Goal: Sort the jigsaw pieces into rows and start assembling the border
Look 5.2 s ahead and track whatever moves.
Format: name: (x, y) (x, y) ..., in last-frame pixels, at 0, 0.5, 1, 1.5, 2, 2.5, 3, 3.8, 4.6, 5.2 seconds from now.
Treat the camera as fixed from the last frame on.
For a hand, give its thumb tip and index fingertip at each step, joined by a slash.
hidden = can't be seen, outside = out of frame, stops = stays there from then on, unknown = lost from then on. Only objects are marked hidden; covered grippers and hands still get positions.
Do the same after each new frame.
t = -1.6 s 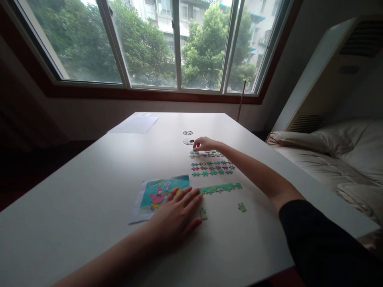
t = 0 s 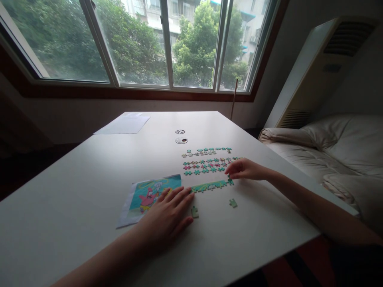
right hand: (232, 179)/(226, 175) (229, 181)/(226, 180) (229, 181)/(226, 179) (235, 183)/(231, 181) (233, 180)/(231, 179) (234, 186)/(230, 181) (231, 184)/(231, 183) (233, 183)/(231, 179) (229, 178)/(228, 175) (229, 178)/(228, 175)

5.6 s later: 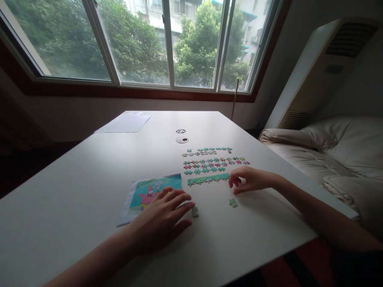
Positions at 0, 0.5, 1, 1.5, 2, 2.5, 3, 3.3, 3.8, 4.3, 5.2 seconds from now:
teal edge puzzle piece: (229, 148) (229, 148) (229, 148) (229, 148) (229, 148) (230, 148) (231, 148) (231, 148) (231, 147) (246, 180) (246, 184)
left hand: (190, 220)/(198, 208) (193, 230)/(203, 218) (193, 229)/(202, 218) (189, 215)/(195, 208) (186, 205)/(191, 204) stops
right hand: (236, 194)/(233, 189) (238, 207)/(233, 199) (242, 206)/(237, 198) (240, 205)/(236, 198) (237, 160)/(237, 160) (233, 150)/(229, 148) (231, 150)/(231, 148) (230, 150)/(231, 149) (230, 151)/(231, 148) (247, 180)/(245, 177) (225, 151)/(224, 147)

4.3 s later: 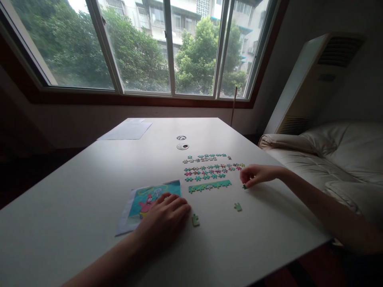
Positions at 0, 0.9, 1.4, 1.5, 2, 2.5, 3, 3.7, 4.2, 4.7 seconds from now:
teal edge puzzle piece: (224, 155) (224, 154) (225, 155) (225, 155) (244, 173) (252, 189) stops
teal green puzzle piece: (218, 155) (218, 155) (218, 155) (218, 155) (218, 155) (218, 155) (218, 155) (219, 155) (226, 163) (238, 177)
right hand: (247, 186)/(245, 184) (224, 157)/(224, 153) (223, 158)/(225, 156) (223, 159)/(225, 156) (244, 173)/(243, 171) (254, 193)/(253, 189) (228, 160)/(229, 159) (219, 160)/(218, 157) (227, 165)/(226, 163) (241, 178)/(237, 177)

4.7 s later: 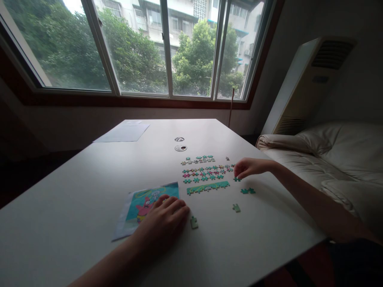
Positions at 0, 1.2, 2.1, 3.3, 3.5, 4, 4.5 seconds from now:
teal green puzzle piece: (236, 179) (231, 175) stops
teal edge puzzle piece: (211, 157) (211, 157) (211, 157) (210, 156) (214, 155) (248, 199) (246, 198)
right hand: (240, 179)/(236, 179) (232, 176)/(230, 174) (225, 159)/(224, 158) (211, 157)/(213, 156) (216, 159)/(216, 156) (252, 201)/(252, 194) (217, 162)/(217, 161)

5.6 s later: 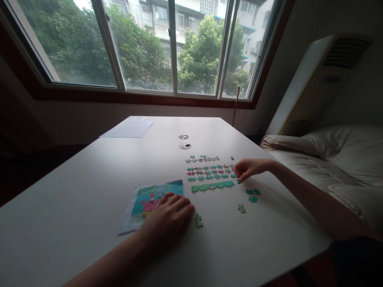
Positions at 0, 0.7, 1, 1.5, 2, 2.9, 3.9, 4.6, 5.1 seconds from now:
teal edge puzzle piece: (203, 156) (203, 156) (203, 156) (203, 156) (203, 156) (251, 184) hidden (251, 183) (251, 183)
teal corner puzzle piece: (192, 157) (192, 157) (192, 157) (192, 157) (192, 157) (192, 157) (192, 156) (199, 153) (252, 179)
right hand: (241, 182)/(239, 179) (213, 159)/(214, 159) (203, 158)/(204, 156) (203, 159)/(205, 157) (203, 159)/(205, 158) (253, 186)/(252, 184) (190, 161)/(191, 157) (198, 158)/(199, 153) (255, 179)/(250, 179)

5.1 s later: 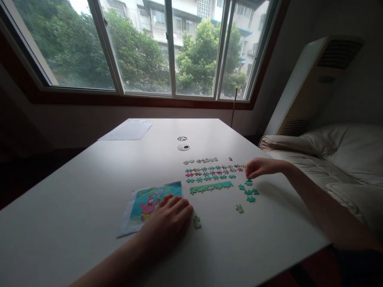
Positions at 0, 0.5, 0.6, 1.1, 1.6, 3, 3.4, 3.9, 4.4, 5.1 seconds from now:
teal green edge puzzle piece: (242, 187) (242, 187) (242, 187) (242, 187) (242, 187) (242, 187) (243, 187) (240, 204) stops
teal corner puzzle piece: (250, 179) (258, 185) (258, 185) (258, 185) (258, 185) hidden hidden hidden hidden hidden
left hand: (189, 214)/(192, 217) (191, 215)/(196, 215) (191, 215)/(196, 215) (191, 216)/(196, 216) (203, 225)/(210, 220) (253, 248)/(257, 228) stops
right hand: (252, 179)/(248, 179) (258, 182)/(256, 181) (258, 182)/(257, 181) (256, 182)/(255, 182) (257, 185)/(256, 183) (255, 199)/(253, 193) (248, 192)/(244, 191) (242, 203)/(236, 201) (241, 200)/(240, 197) (260, 196)/(256, 190)

